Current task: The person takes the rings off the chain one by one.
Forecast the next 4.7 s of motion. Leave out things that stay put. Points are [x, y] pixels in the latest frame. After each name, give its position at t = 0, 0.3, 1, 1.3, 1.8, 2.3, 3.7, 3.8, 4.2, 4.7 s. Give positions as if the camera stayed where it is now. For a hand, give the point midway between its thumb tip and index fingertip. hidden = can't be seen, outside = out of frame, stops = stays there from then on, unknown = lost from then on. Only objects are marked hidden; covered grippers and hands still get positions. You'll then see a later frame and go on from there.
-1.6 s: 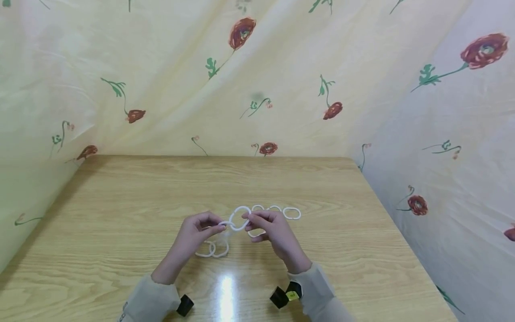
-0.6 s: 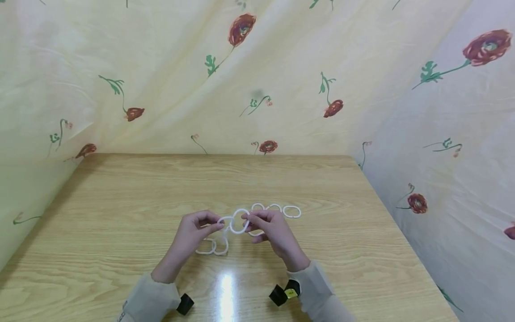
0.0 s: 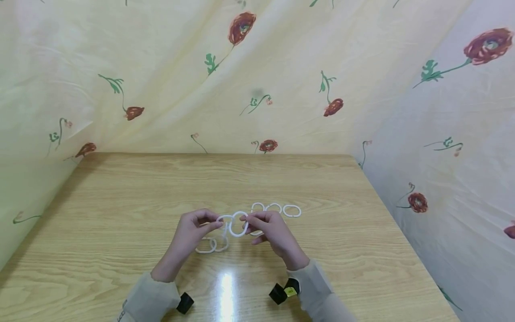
white plastic ring: [239, 224] [239, 224] [250, 216] [266, 209] [284, 210] [292, 216] [292, 227] stops
right hand: [251, 219] [252, 219] [262, 212] [280, 206] [298, 207] [308, 215] [308, 224] [307, 222] [296, 218] [271, 218]

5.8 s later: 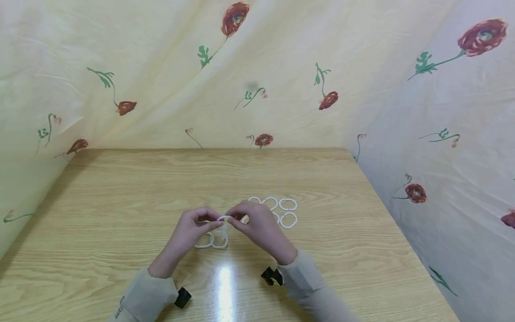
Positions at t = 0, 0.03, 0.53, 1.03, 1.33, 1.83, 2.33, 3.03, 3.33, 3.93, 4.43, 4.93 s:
white plastic ring: [225, 220] [225, 220] [226, 218] [230, 211] [232, 208] [237, 204] [234, 208] [233, 208] [234, 209] [236, 207] [250, 198] [279, 192]
white plastic ring: [224, 230] [224, 230] [224, 227] [228, 223] [228, 221] stops
white plastic ring: [220, 241] [220, 241] [220, 237] [225, 231] stops
white plastic ring: [204, 240] [204, 240] [206, 240] [218, 237] stops
right hand: [235, 219] [234, 219] [238, 216] [243, 211] [246, 208] [252, 204] [251, 211] [251, 211] [251, 211] [254, 210] [265, 201] [294, 193]

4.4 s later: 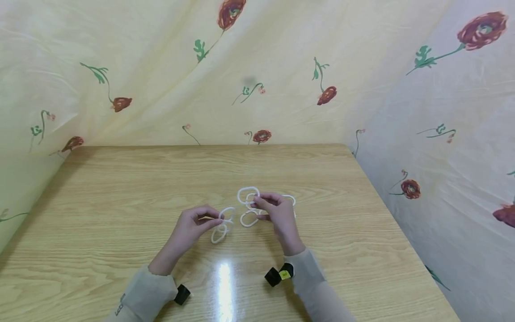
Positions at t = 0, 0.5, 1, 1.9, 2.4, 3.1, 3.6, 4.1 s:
white plastic ring: [248, 195] [278, 188] [298, 191] [302, 206] [298, 208] stops
right hand: [263, 198] [293, 189] [312, 189] [316, 203] [311, 205] [313, 206] [303, 198] [271, 204]

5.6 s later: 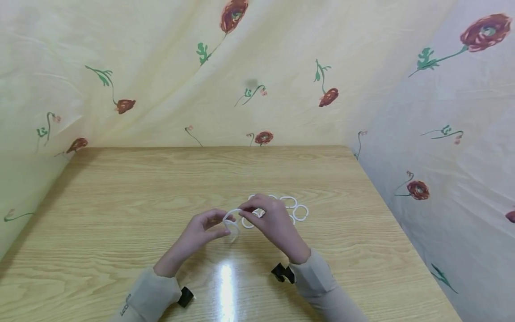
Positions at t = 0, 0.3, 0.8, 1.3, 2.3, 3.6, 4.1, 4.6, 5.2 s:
white plastic ring: [233, 216] [233, 216] [238, 210] [243, 205] [244, 208] [233, 210] [233, 209] [238, 206] [252, 199]
left hand: [240, 224] [242, 227] [242, 228] [237, 223] [232, 218] [237, 222] stops
right hand: [247, 213] [249, 211] [255, 207] [261, 205] [261, 209] [250, 214] [251, 213] [255, 208] [268, 201]

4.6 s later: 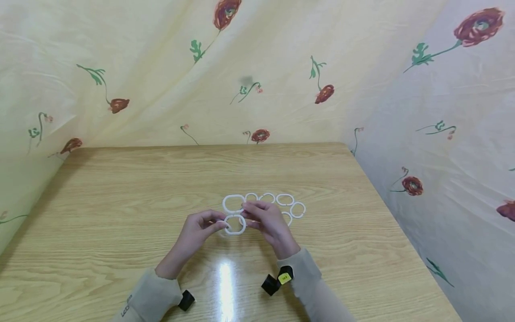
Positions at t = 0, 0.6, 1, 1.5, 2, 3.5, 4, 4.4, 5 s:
white plastic ring: [234, 204] [248, 197] [263, 193] [286, 190] [299, 195] [302, 225] stops
right hand: [252, 206] [265, 198] [280, 194] [302, 191] [315, 195] [318, 223] [319, 222] [316, 217] [279, 219]

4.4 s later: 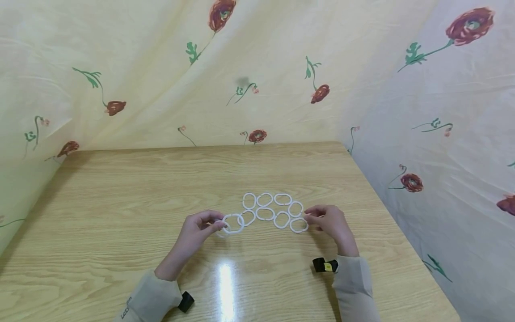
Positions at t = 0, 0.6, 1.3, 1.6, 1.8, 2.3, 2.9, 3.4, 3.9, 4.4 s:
right hand: [313, 216] [277, 218] [254, 222] [249, 224] [247, 224] [245, 225] [246, 222] [251, 216] [251, 217] [248, 225]

